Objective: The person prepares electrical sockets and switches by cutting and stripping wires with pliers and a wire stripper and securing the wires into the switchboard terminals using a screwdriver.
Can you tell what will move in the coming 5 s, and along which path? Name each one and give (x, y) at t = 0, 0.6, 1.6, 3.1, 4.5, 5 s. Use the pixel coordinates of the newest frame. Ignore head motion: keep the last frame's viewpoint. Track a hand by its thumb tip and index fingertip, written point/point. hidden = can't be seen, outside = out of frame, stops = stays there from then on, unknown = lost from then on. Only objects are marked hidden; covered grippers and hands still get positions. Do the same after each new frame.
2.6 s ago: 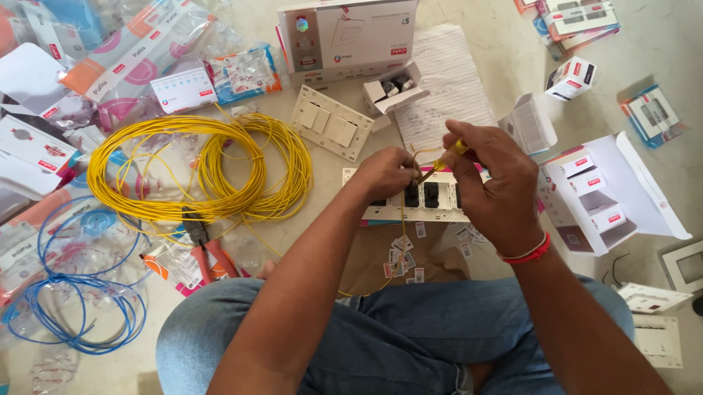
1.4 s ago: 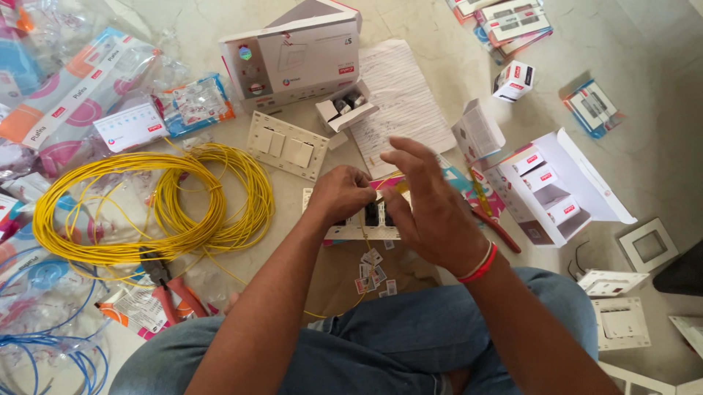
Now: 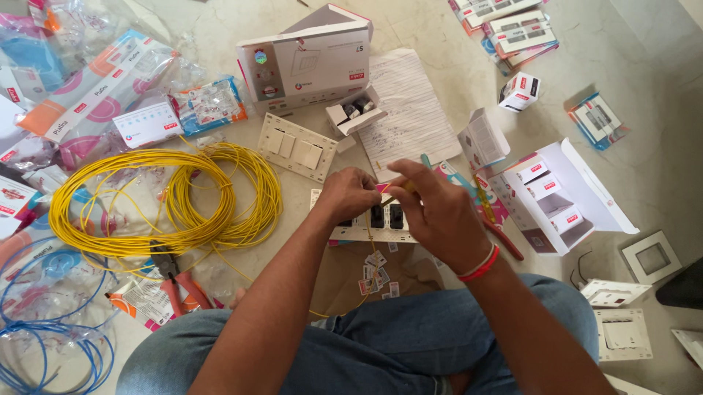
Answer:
yellow-handled screwdriver: (402, 190) (392, 196) (402, 184) (401, 190) (421, 173) (383, 203)
long white switchboard with black sockets: (376, 215) (376, 216) (379, 211) (381, 211) (386, 196) (394, 196)
short yellow jumper wire: (383, 183) (383, 184) (388, 179) hidden (373, 170) (371, 163)
left hand: (377, 198)/(374, 196) (379, 198)/(374, 198) (382, 193)/(376, 193) (382, 195)/(375, 195) (370, 174)/(370, 170) (341, 235)/(329, 209)
right hand: (391, 190)/(399, 160) (386, 185)/(393, 157) (386, 186)/(399, 158) (396, 187)/(396, 163) (404, 173)/(411, 159) (365, 209)/(375, 191)

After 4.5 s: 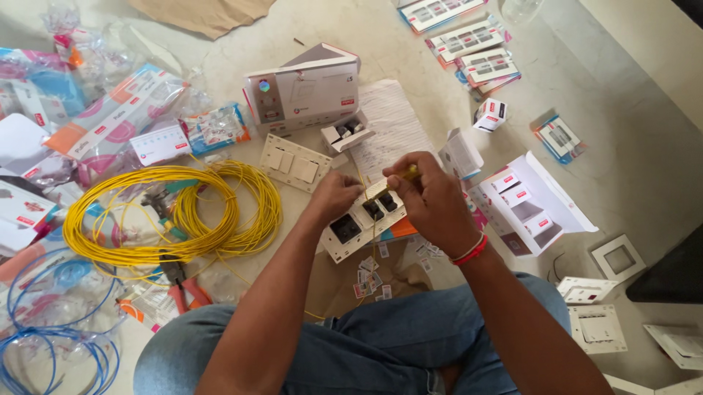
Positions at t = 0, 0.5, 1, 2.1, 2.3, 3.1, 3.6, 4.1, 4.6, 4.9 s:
yellow-handled screwdriver: (405, 177) (375, 204) (365, 204) hidden hidden hidden (353, 212) hidden hidden hidden
long white switchboard with black sockets: (376, 210) (383, 207) (383, 208) (386, 214) (386, 212) (389, 215) (389, 215) (390, 213) (393, 216) (394, 218)
short yellow jumper wire: (364, 184) (363, 175) hidden hidden hidden hidden hidden (383, 183) (381, 161) (361, 194)
left hand: (361, 190)/(360, 187) (337, 242)/(325, 221) (333, 233)/(331, 211) (327, 221)/(341, 202) (327, 220)/(341, 198) (324, 212)/(325, 197) (323, 211)/(325, 196) (322, 213)/(320, 201) (334, 201)/(325, 186) (334, 200)/(334, 173)
right hand: (392, 178)/(397, 166) (360, 209)/(368, 195) (352, 211)/(363, 195) (359, 214)/(355, 209) (363, 205)/(364, 201) (362, 213)/(360, 211) (365, 198)/(371, 195) (423, 146)/(413, 142) (374, 163)/(374, 156) (370, 191)/(366, 191)

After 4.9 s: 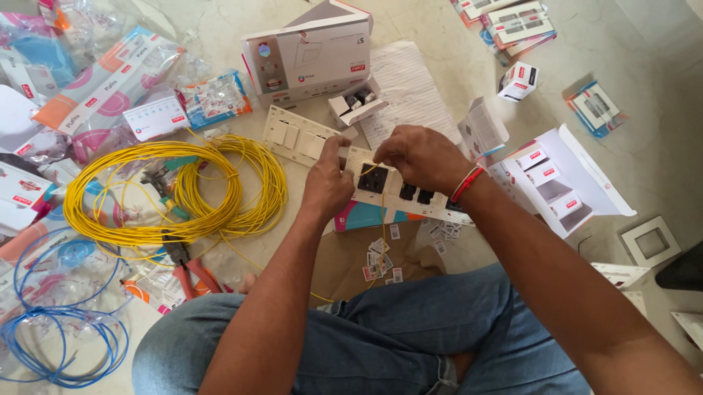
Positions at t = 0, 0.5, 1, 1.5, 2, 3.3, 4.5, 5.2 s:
yellow-handled screwdriver: hidden (463, 147) hidden hidden hidden hidden (388, 153) (384, 162)
left hand: (345, 172)/(346, 143) (351, 176)/(362, 168) (357, 172)/(355, 170) (358, 170)/(353, 169) (356, 175)/(351, 170) (360, 199)/(353, 175) (364, 193)/(360, 178) (365, 196)/(353, 163)
right hand: (385, 162)/(380, 162) (385, 159)/(381, 158) (379, 158)/(377, 157) (371, 159)/(377, 156) (369, 163)/(371, 161) (372, 173)/(365, 176) (369, 154)/(379, 128) (379, 163)/(373, 140)

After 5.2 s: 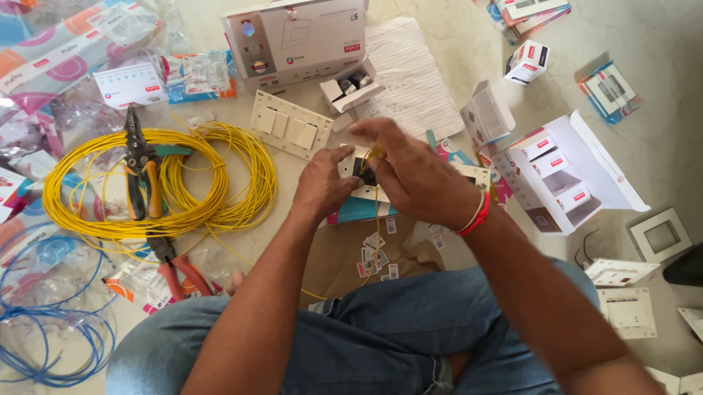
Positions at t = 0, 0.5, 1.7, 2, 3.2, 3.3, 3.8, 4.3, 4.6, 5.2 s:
yellow-handled screwdriver: (373, 154) (384, 155) (383, 156) (373, 160) (372, 154) (368, 154) (506, 110) (475, 161) (457, 164) (519, 195)
long white switchboard with black sockets: (413, 180) (414, 183) (411, 181) (412, 180) (413, 179) (411, 178) (418, 179) (399, 179) (382, 182) (383, 183)
left hand: (360, 184)/(349, 149) (362, 186)/(351, 152) (359, 188)/(349, 152) (360, 187)/(350, 151) (361, 185)/(349, 153) (361, 184)/(349, 152) (366, 184)/(349, 149) (338, 198)/(309, 172) (330, 173)/(293, 171) (299, 135)/(264, 134)
right hand: (369, 153)/(362, 129) (366, 157)/(376, 121) (366, 163)/(372, 128) (366, 173)/(363, 130) (359, 162)/(360, 134) (354, 159)/(363, 137) (508, 129)/(494, 116) (457, 173)/(468, 162) (441, 181)/(453, 166) (473, 209)/(486, 185)

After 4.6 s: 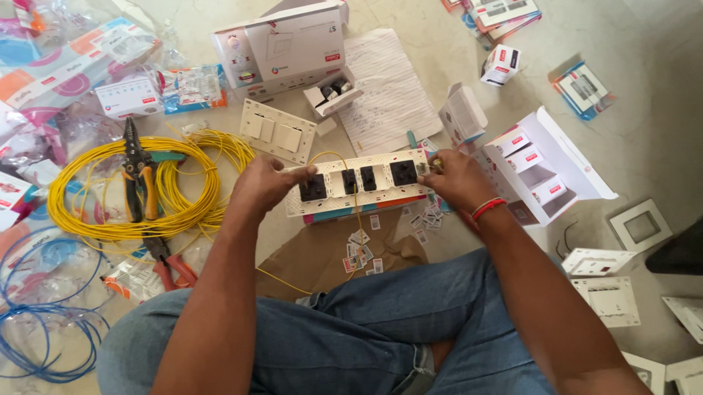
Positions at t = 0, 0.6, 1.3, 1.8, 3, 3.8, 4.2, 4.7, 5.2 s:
yellow-handled screwdriver: (437, 165) (501, 194) (453, 173) hidden hidden hidden (466, 179) stops
wire stripper with orange and black handles: (136, 168) (136, 168) (142, 172) (46, 134) (459, 138) (455, 144) (414, 150) (424, 143) (382, 195)
longer yellow wire piece: (361, 233) (361, 233) (361, 233) (361, 233) (368, 210) (396, 179) (373, 160) (378, 141) (338, 93)
left hand: (314, 176)/(281, 177) (282, 141)/(252, 142) (160, 196)/(133, 188) (79, 140)/(91, 152) (373, 226)/(355, 228) (368, 194)/(362, 195) (360, 184)/(356, 184) (358, 180)/(355, 177) (322, 156)/(324, 158)
right hand: (421, 181)/(433, 167) (456, 208)/(468, 185) (457, 188)/(466, 179) (442, 158)/(452, 143) (425, 170)/(433, 157) (426, 165)/(437, 152) (405, 169)/(411, 164) (406, 168)/(417, 163) (373, 226)/(374, 235)

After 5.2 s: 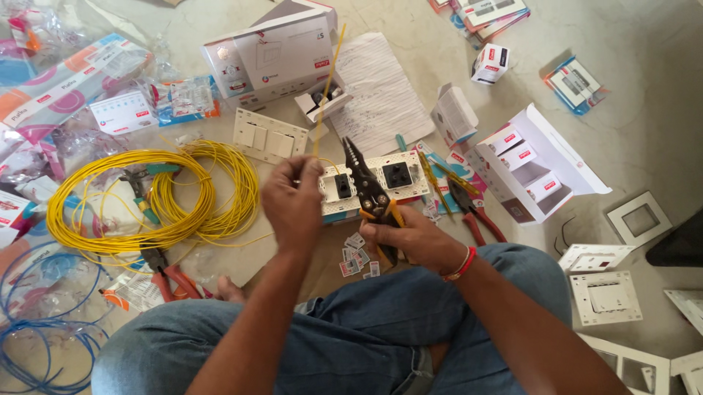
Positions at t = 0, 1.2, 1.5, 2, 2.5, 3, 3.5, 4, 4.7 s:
wire stripper with orange and black handles: (371, 197) (363, 203) (362, 204) (361, 217) (389, 182) (366, 193) (374, 191) (363, 196) (367, 199)
longer yellow wire piece: (325, 97) (372, 162) (359, 173) (331, 218) (325, 238) (333, 204) (319, 164) (322, 172) (330, 168)
left hand: (311, 160)/(314, 162) (348, 189)/(345, 189) (331, 176)/(330, 172) (344, 196)/(356, 189) (218, 147)/(209, 143) (359, 186)/(354, 197) (315, 167)/(319, 177) (330, 166)/(330, 166) (329, 168)/(331, 170)
right hand: (365, 229)/(367, 238) (364, 236)/(361, 225) (360, 235)/(364, 227) (355, 263)/(365, 251) (385, 223)/(369, 196) (369, 216)/(369, 206) (379, 233)/(365, 204) (371, 240)/(360, 219) (372, 234)/(374, 223)

